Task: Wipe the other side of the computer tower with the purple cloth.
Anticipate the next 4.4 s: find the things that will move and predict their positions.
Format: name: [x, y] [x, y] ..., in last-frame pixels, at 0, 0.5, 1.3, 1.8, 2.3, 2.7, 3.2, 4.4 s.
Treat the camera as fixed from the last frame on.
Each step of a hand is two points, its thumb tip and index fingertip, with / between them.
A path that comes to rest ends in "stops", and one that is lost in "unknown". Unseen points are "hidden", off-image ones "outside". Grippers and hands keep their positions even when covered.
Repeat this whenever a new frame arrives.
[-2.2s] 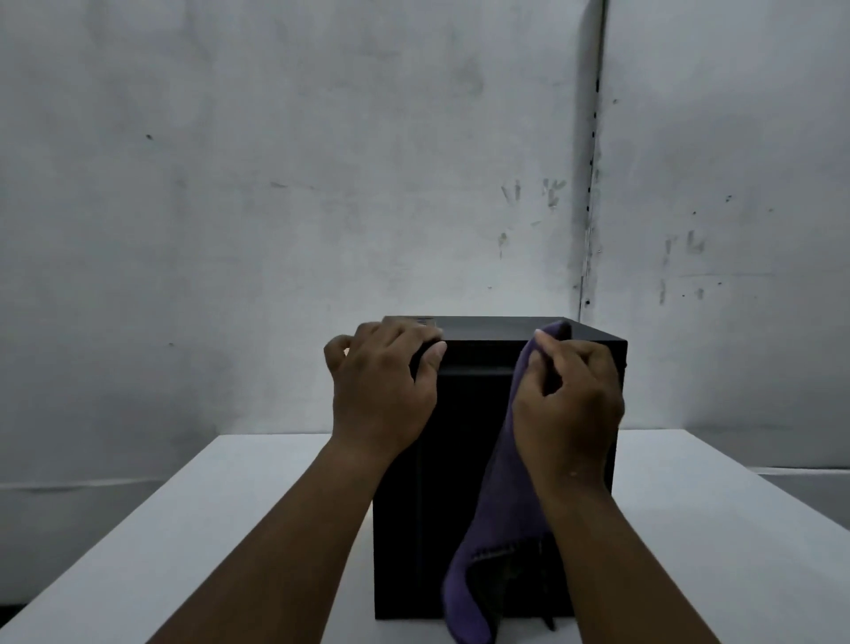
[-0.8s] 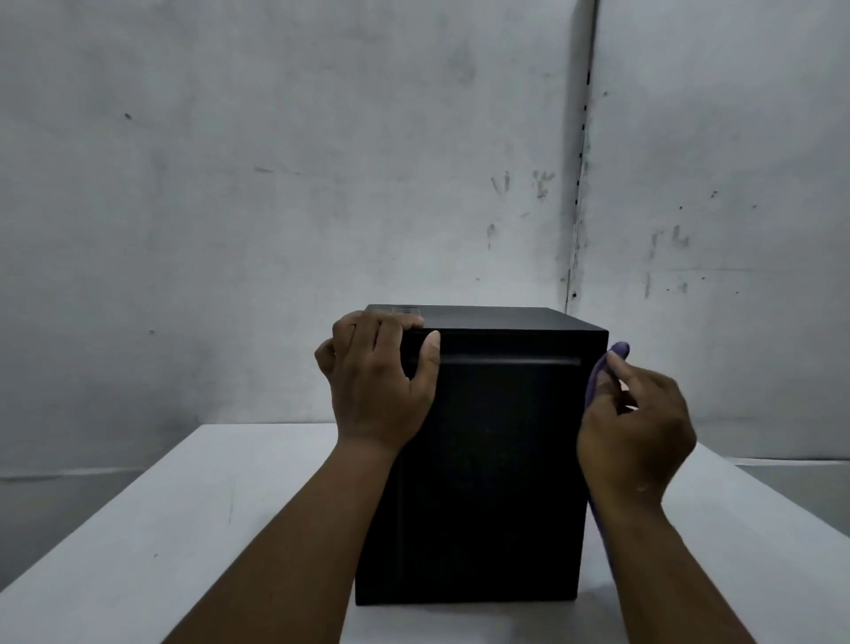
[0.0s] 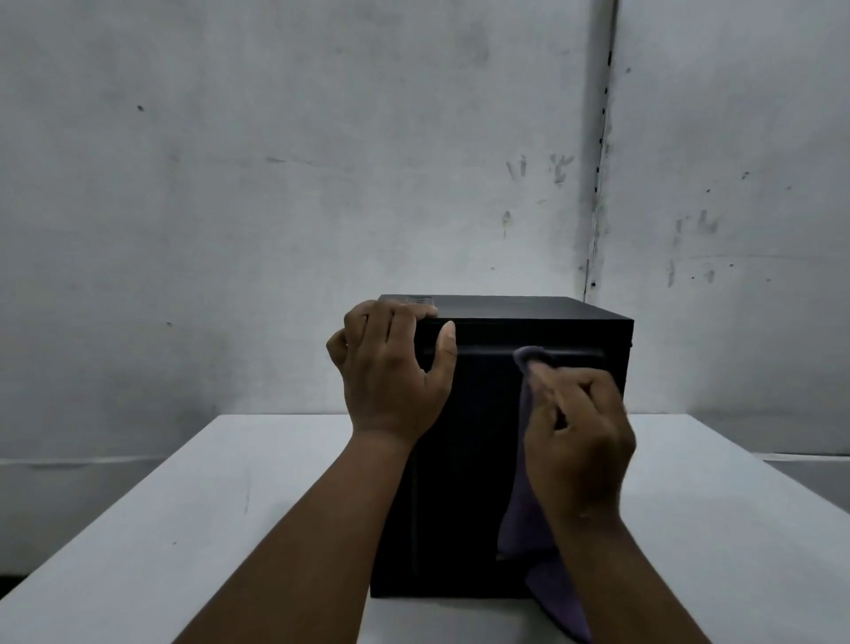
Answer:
purple cloth: [529, 511] [494, 511] [468, 530] [474, 543] [491, 534] [483, 528] [543, 507] [441, 509]
left hand: [442, 327]/[427, 319] [442, 330]/[427, 320] [445, 332]/[426, 318] [444, 335]/[426, 320] [444, 336]/[427, 319] [443, 337]/[426, 319] [445, 336]/[428, 319] [462, 360]/[468, 338]
right hand: [551, 380]/[547, 366] [537, 373]/[538, 362] [507, 401]/[509, 393] [518, 412]/[523, 402] [546, 405]/[549, 389] [530, 402]/[527, 394] [598, 367]/[598, 351] [472, 371]/[456, 345]

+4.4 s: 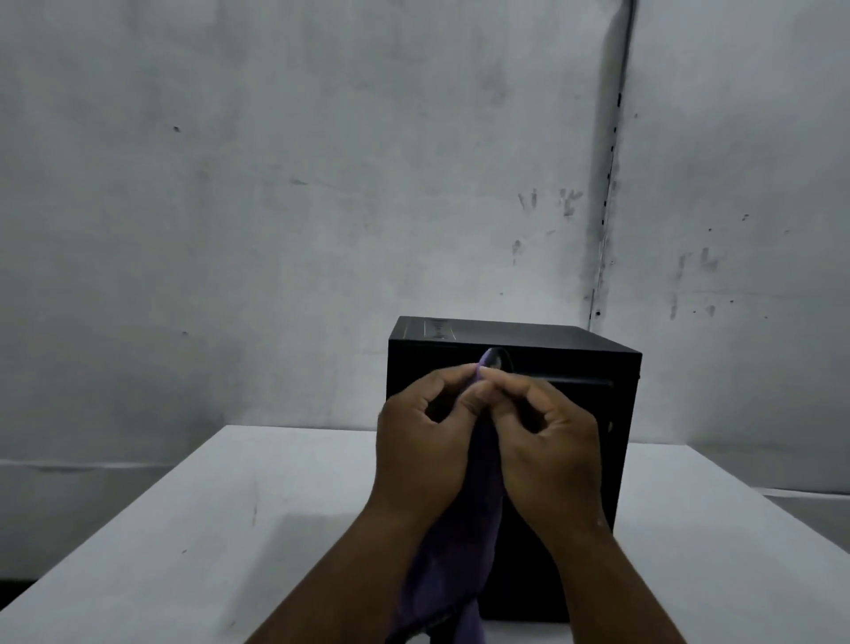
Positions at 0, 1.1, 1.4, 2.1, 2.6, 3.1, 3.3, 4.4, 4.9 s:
purple cloth: [462, 524] [444, 546] [443, 548] [463, 575] [451, 568] [445, 596] [438, 610] [461, 517] [497, 527]
left hand: [485, 384]/[491, 364] [451, 412]/[455, 405] [450, 400]/[452, 393] [480, 441]/[476, 437] [466, 433]/[467, 423] [479, 465]/[481, 464] [465, 485]/[470, 485] [463, 357]/[472, 355] [470, 350]/[457, 338]
right hand: [493, 395]/[480, 370] [482, 382]/[497, 335] [481, 382]/[497, 335] [481, 382]/[497, 334] [481, 384]/[496, 335] [478, 385]/[498, 335] [478, 385]/[497, 337] [487, 398]/[490, 371] [522, 412]/[526, 389]

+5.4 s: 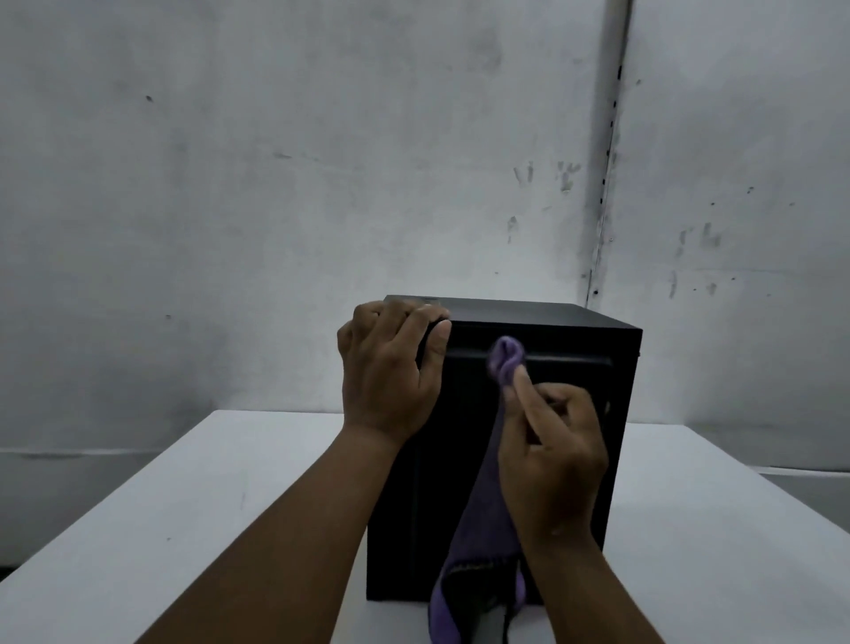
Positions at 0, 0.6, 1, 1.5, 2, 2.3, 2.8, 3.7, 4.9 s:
purple cloth: [482, 518] [444, 554] [458, 538] [472, 548] [472, 553] [448, 564] [473, 568] [513, 509] [506, 515]
left hand: [437, 322]/[437, 316] [436, 322]/[437, 314] [436, 324]/[438, 315] [440, 327]/[438, 317] [441, 329]/[437, 317] [441, 334]/[439, 322] [437, 315]/[426, 324] [431, 317]/[426, 326] [421, 342]/[415, 342]
right hand: [519, 397]/[530, 371] [447, 437]/[448, 409] [479, 423]/[486, 397] [494, 431]/[499, 402] [484, 446]/[490, 417] [503, 540]/[504, 553] [475, 467]/[481, 447] [535, 388]/[539, 366] [500, 415]/[499, 399]

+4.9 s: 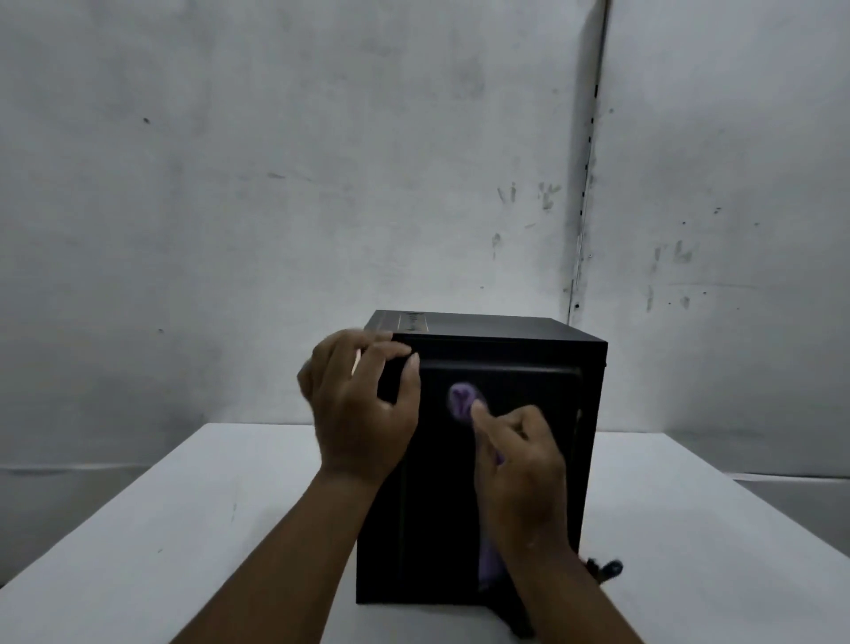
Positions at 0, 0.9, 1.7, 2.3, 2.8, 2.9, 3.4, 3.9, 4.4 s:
purple cloth: [486, 518] [377, 548] [344, 594] [370, 515] [405, 490] [396, 492] [397, 485] [386, 467] [400, 473]
black computer tower: [475, 458] [475, 458] [480, 463] [479, 468] [471, 465] [470, 460] [450, 451] [448, 448] [453, 442]
left hand: [406, 356]/[400, 356] [387, 455]/[389, 455] [370, 494]/[371, 491] [364, 409]/[368, 420] [379, 377]/[382, 376] [378, 377]/[385, 379] [382, 387]/[384, 383] [377, 375]/[380, 372] [391, 385]/[391, 381]
right hand: [481, 424]/[480, 409] [390, 360]/[408, 317] [383, 380]/[387, 335] [448, 397]/[450, 349] [439, 367]/[460, 341] [438, 367]/[464, 344] [443, 356]/[498, 329] [443, 361]/[504, 328] [453, 358]/[508, 325]

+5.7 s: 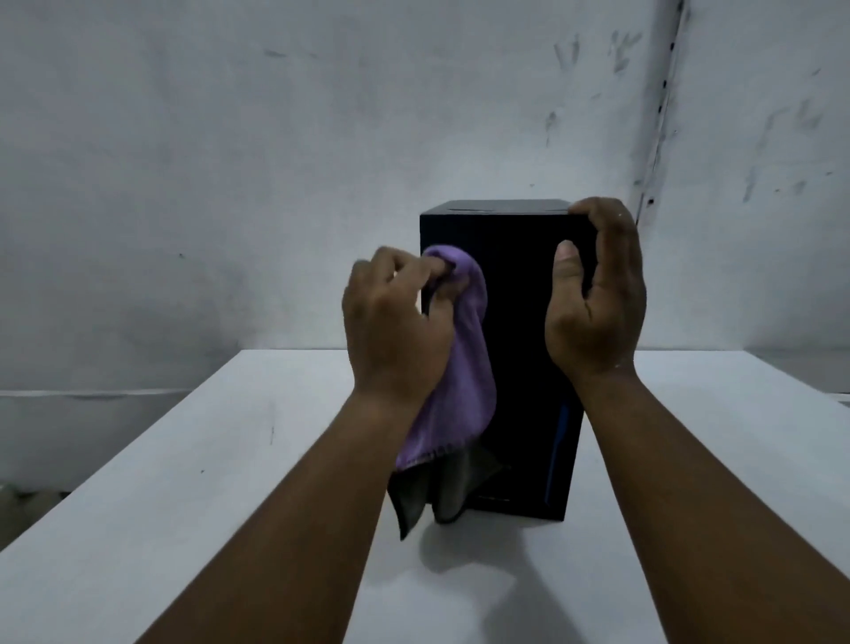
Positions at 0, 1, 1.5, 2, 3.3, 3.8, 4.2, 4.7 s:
purple cloth: [452, 385] [505, 455] [516, 412] [461, 473] [255, 426] [244, 428] [279, 533] [288, 541]
left hand: [449, 280]/[439, 274] [510, 353]/[502, 357] [516, 299]/[510, 295] [469, 354]/[473, 344] [166, 277]/[171, 279] [141, 357]/[139, 346] [213, 450]/[195, 435] [229, 512]/[217, 516]
right hand: [576, 246]/[578, 216] [576, 248]/[577, 210] [576, 249]/[576, 209] [490, 337]/[498, 303] [301, 297]/[325, 300] [280, 371]/[294, 358] [320, 461]/[333, 424] [326, 516]/[388, 491]

